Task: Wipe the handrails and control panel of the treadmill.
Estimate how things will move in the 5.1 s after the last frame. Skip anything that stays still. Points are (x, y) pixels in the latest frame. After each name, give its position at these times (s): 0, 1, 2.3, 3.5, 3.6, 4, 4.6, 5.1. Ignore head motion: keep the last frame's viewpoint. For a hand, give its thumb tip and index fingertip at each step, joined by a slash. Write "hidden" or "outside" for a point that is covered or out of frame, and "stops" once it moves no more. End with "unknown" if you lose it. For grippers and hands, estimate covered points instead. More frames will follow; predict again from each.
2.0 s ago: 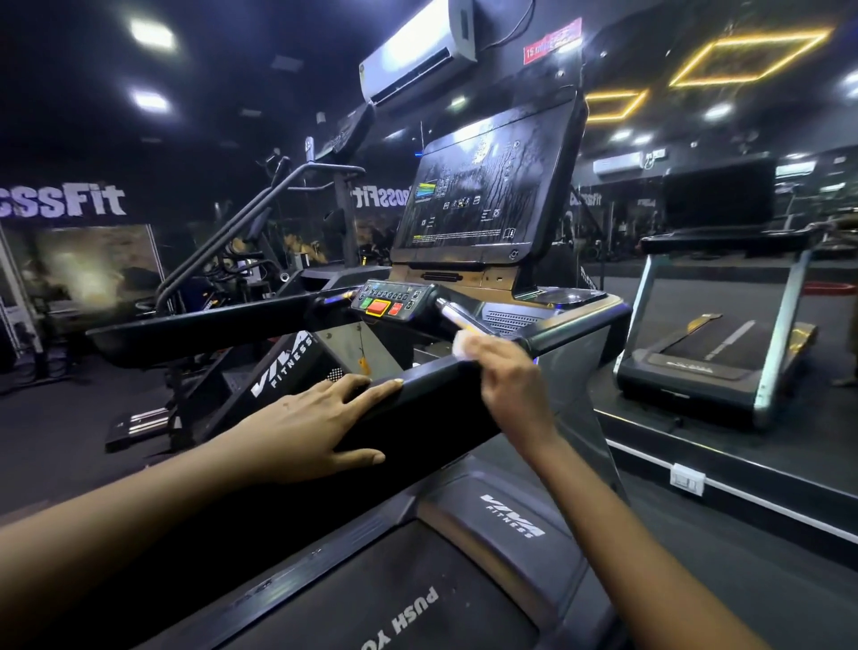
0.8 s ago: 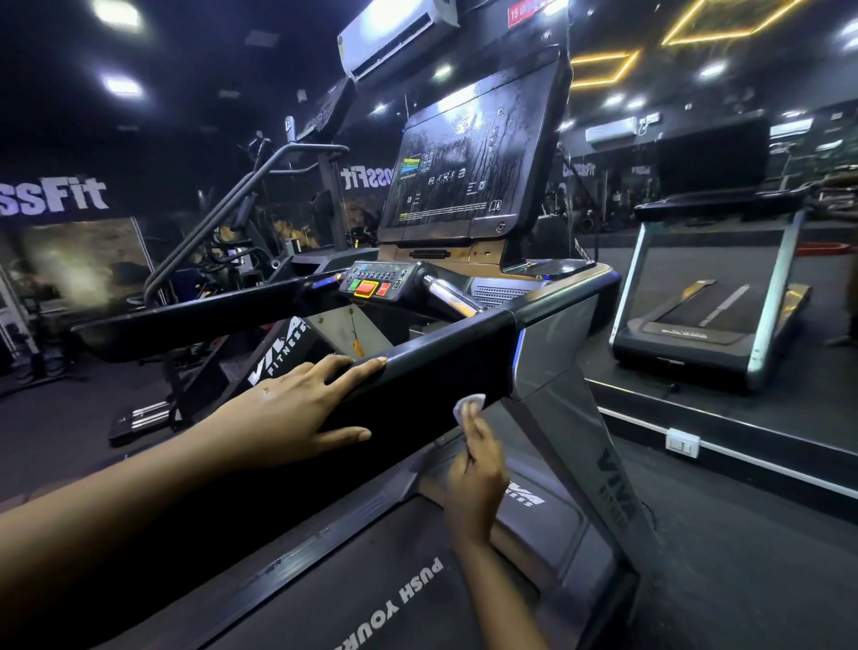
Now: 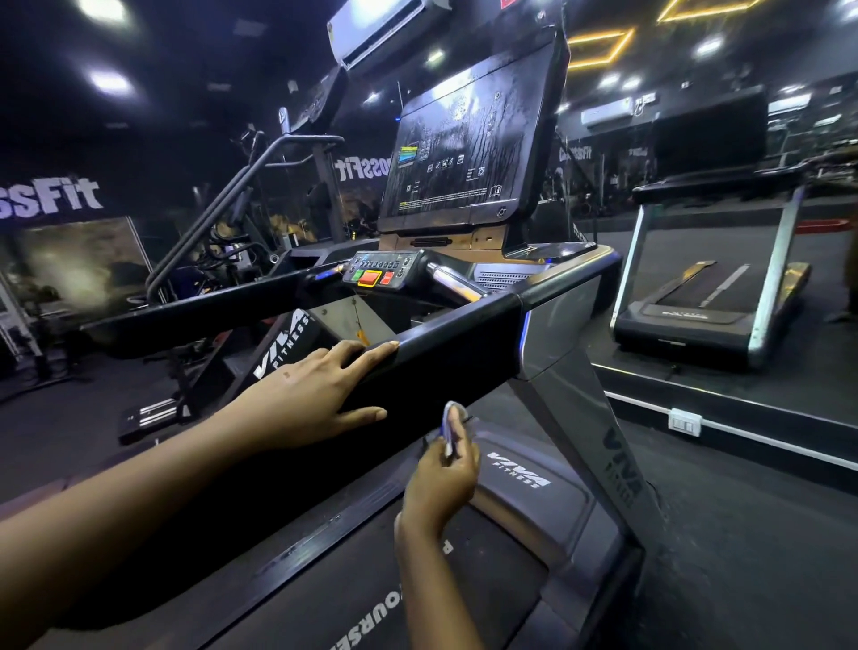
small white wipe: (452, 421) (480, 347) (440, 427) (439, 346) (444, 331) (288, 404) (271, 392) (390, 476)
left hand: (397, 411)/(401, 329) (394, 408)/(399, 328) (244, 491)/(303, 377) (261, 492)/(310, 381) (251, 498)/(309, 381) (162, 505)/(277, 375) (13, 594)/(99, 428) (116, 548)/(160, 406)
right hand: (439, 444)/(451, 409) (487, 381)/(488, 347) (426, 464)/(434, 420) (454, 370)/(446, 343) (459, 353)/(449, 327) (301, 459)/(283, 406) (290, 419)/(277, 388) (394, 503)/(392, 449)

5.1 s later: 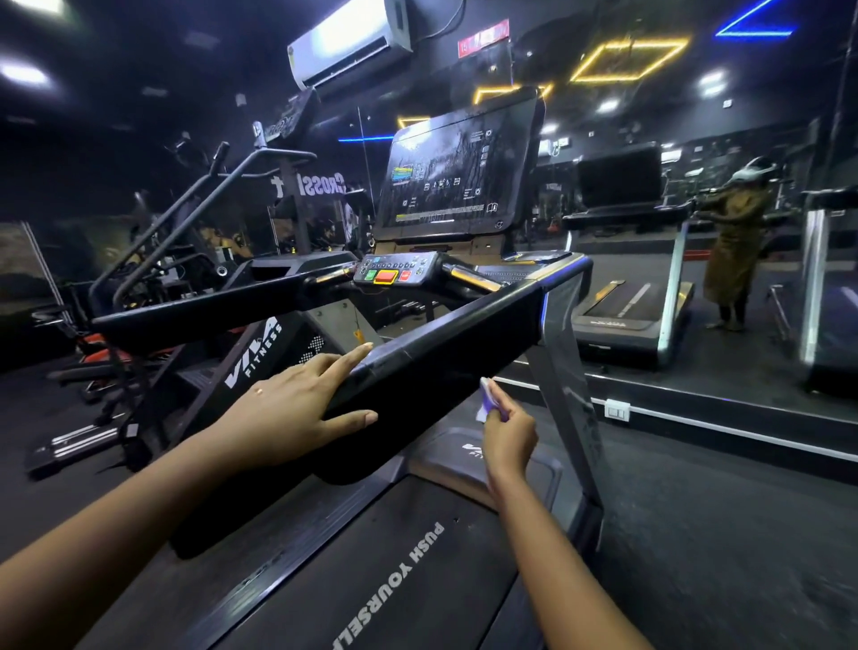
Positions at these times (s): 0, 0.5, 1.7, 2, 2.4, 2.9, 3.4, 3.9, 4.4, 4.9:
small white wipe: (487, 398) (423, 439) (408, 331) (320, 373) (450, 415) (372, 470) (381, 351) (262, 431) (138, 622) (111, 607)
left hand: (379, 412)/(375, 328) (378, 405)/(371, 332) (336, 417)/(305, 329) (328, 421)/(311, 332) (330, 429)/(323, 360) (328, 430)/(320, 362) (327, 426)/(320, 361) (277, 458)/(275, 381) outside/(110, 647) outside
right hand: (492, 416)/(485, 379) (416, 460)/(425, 425) (431, 341)/(405, 332) (350, 390)/(314, 370) (454, 432)/(443, 392) (370, 500)/(368, 447) (390, 378)/(375, 344) (292, 462)/(265, 422) (153, 628)/(133, 615) (130, 602)/(113, 611)

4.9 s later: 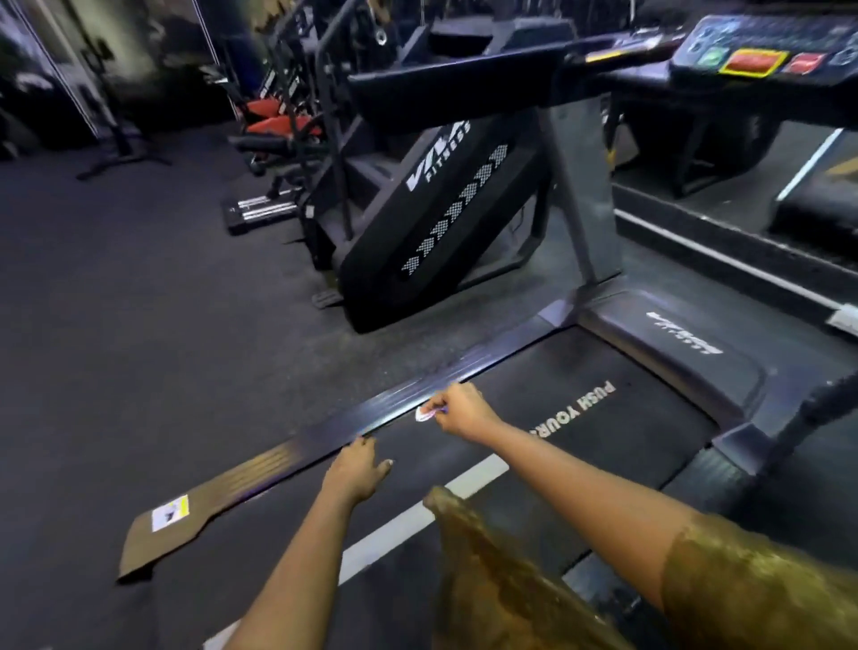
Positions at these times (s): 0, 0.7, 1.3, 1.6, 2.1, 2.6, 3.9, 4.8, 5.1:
small white wipe: (426, 411) (481, 187) (695, 51) outside outside outside outside outside outside
left hand: (391, 459)/(375, 439) (423, 226)/(423, 214) (592, 91)/(606, 76) (659, 11)/outside outside outside outside outside outside
right hand: (446, 415)/(425, 414) (498, 181)/(480, 179) (712, 38)/(708, 32) outside outside outside outside outside outside

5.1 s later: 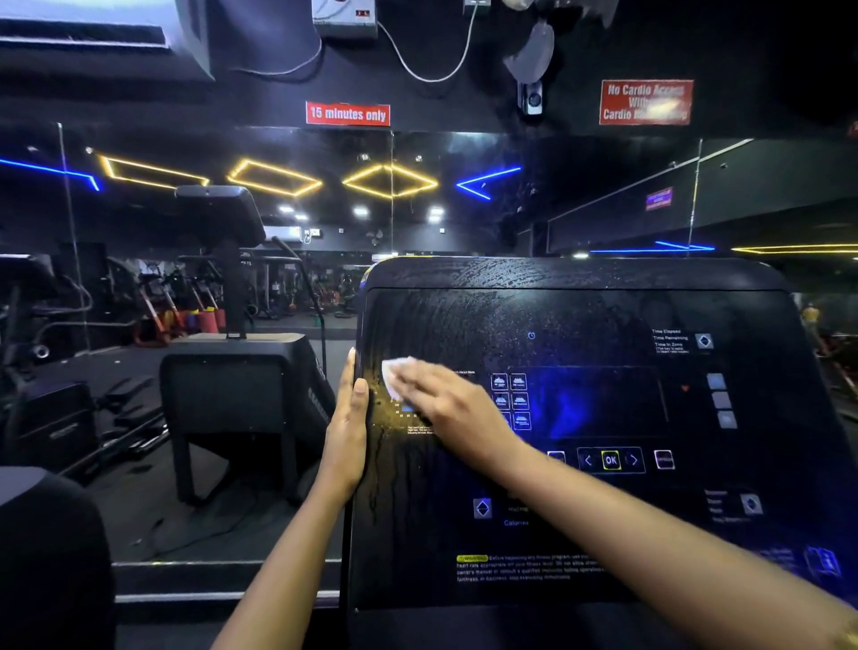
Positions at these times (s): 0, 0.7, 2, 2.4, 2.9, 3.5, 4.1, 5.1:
small white wipe: (397, 375) (377, 354) (485, 409) (457, 395) (418, 411) (370, 557) (424, 464) outside
left hand: (367, 373)/(353, 347) (359, 377)/(354, 345) (368, 381)/(353, 347) (371, 379)/(352, 348) (361, 499)/(353, 445) (351, 497)/(350, 447) (368, 503)/(349, 448) (355, 507)/(346, 455)
right hand: (414, 406)/(394, 386) (394, 380)/(371, 360) (509, 400)/(477, 388) (476, 420)/(450, 403) (436, 415)/(412, 406) (379, 596)/(361, 573) (440, 480)/(417, 459) outside

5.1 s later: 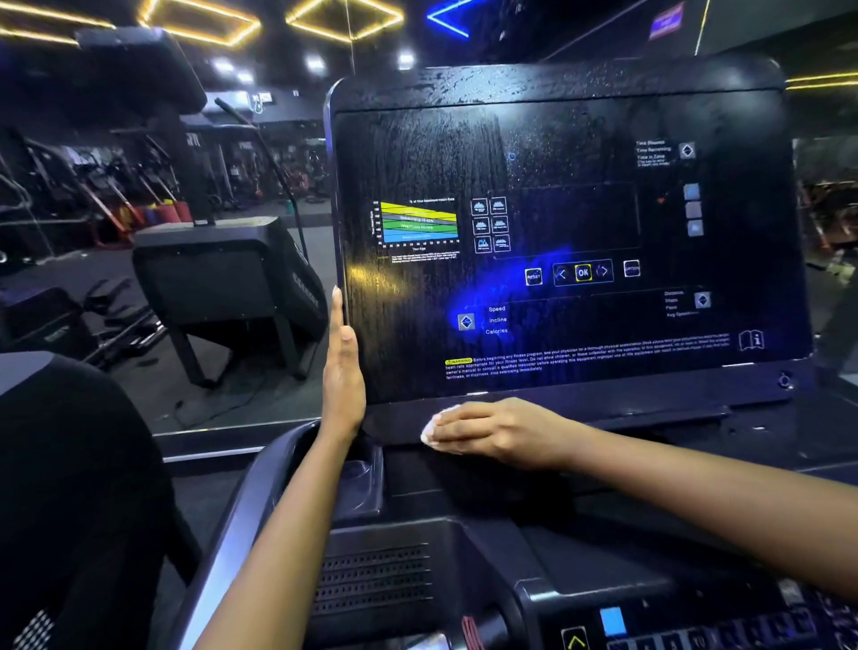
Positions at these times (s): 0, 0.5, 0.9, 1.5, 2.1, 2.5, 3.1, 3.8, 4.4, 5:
small white wipe: (436, 432) (370, 427) (477, 429) (494, 400) (463, 452) (568, 431) (668, 393) (473, 286) (507, 202) (547, 302)
left hand: (351, 322)/(337, 289) (352, 323)/(337, 290) (361, 340)/(332, 301) (434, 370)/(420, 327) (438, 373)/(420, 326) (461, 380)/(455, 332) (497, 365)/(480, 323) (433, 317)/(405, 272) (431, 321)/(406, 272) (472, 283)/(451, 238)
right hand: (457, 438)/(432, 435) (391, 446)/(371, 442) (500, 418)/(464, 423) (527, 400)/(492, 392) (487, 450)/(457, 443) (608, 439)/(566, 425) (681, 395)/(647, 382) (494, 283)/(469, 274) (530, 209)/(506, 197) (584, 296)/(547, 285)

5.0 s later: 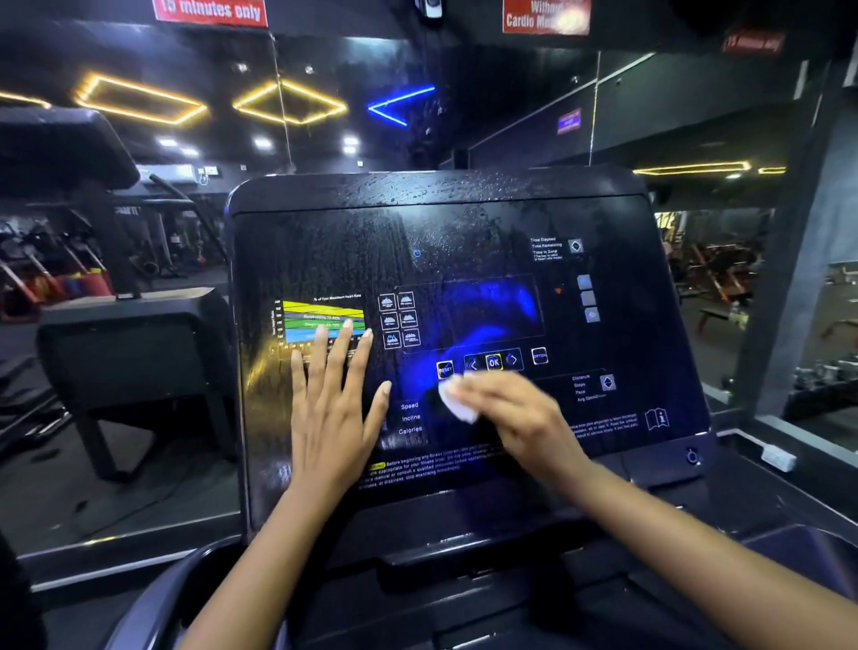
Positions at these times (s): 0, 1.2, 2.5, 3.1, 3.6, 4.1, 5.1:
small white wipe: (457, 398) (513, 186) (447, 378) (467, 430) (428, 424) (452, 542) (455, 487)
left hand: (381, 380)/(359, 333) (389, 371)/(362, 326) (389, 373)/(364, 325) (389, 373)/(364, 323) (389, 373)/(364, 323) (423, 418)/(401, 365) (427, 435)/(405, 385)
right hand: (492, 391)/(456, 380) (524, 199)/(515, 177) (470, 352)/(445, 343) (477, 444)/(454, 433) (452, 421)/(423, 415) (473, 538)/(446, 541) (479, 474)/(459, 481)

